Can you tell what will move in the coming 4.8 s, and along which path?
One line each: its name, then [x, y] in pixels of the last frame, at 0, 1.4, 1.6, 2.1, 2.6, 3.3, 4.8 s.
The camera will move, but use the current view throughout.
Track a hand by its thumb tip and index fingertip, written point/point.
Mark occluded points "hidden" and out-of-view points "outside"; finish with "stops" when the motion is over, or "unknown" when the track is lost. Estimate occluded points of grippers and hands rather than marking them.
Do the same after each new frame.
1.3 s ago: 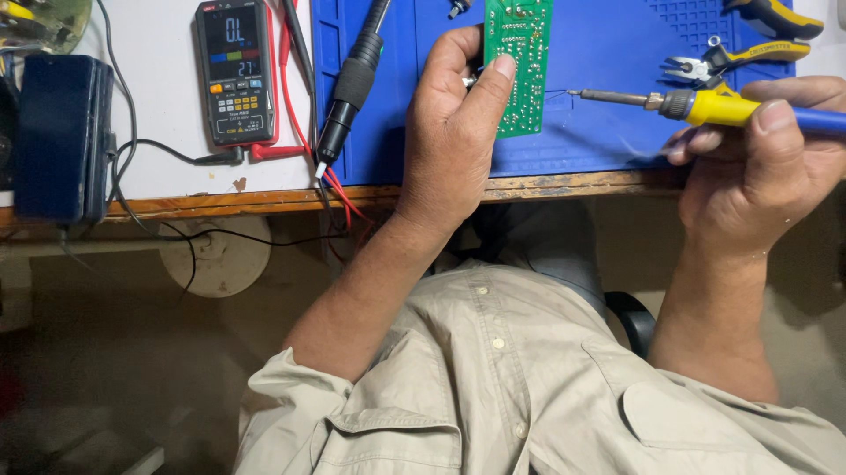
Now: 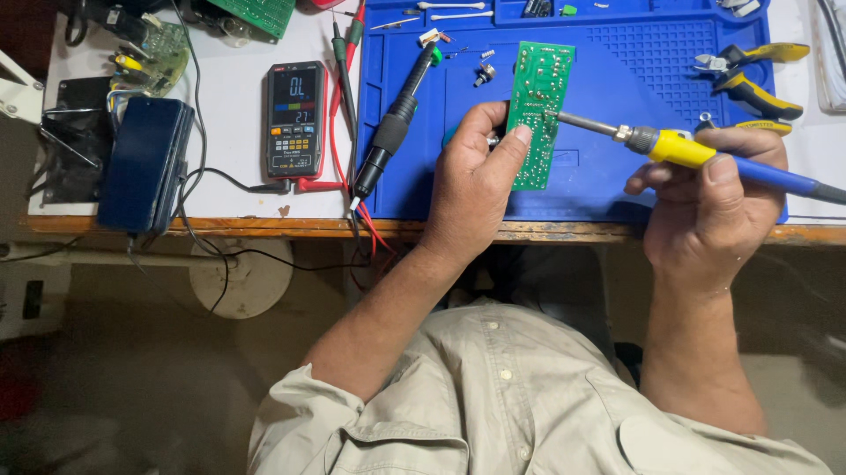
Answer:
yellow and blue soldering iron: [683, 149] [667, 164] [656, 171] [655, 171] [655, 171] [662, 175] [690, 191]
right hand: [718, 159]/[713, 141] [692, 187]/[699, 164] [679, 194]/[691, 173] [679, 196]/[690, 173] [679, 196]/[689, 174] [689, 197]/[696, 174] [726, 198]/[723, 186]

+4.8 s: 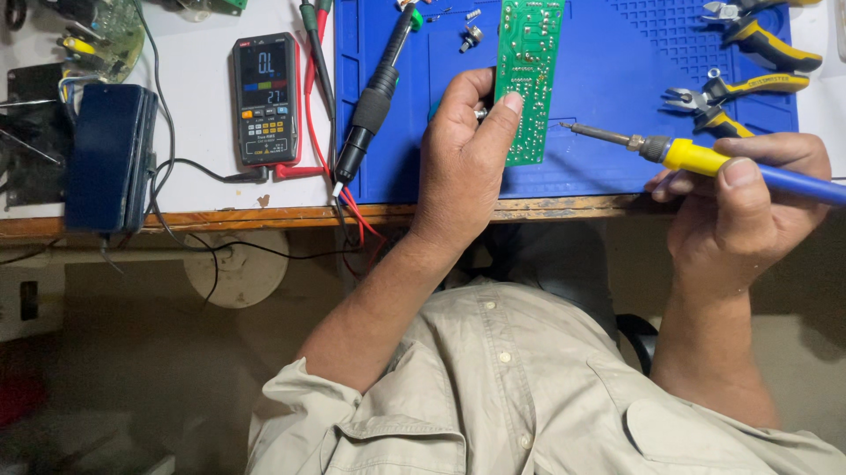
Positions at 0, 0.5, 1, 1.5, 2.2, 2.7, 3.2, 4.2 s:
yellow and blue soldering iron: [697, 157] [694, 131] [676, 128] [674, 130] [681, 126] [670, 128] [664, 135] [696, 159]
right hand: [737, 163]/[732, 150] [737, 146]/[729, 124] [714, 143]/[712, 123] [711, 144]/[712, 123] [719, 140]/[712, 119] [704, 147]/[704, 126] [691, 161]/[702, 134] [733, 167]/[732, 150]

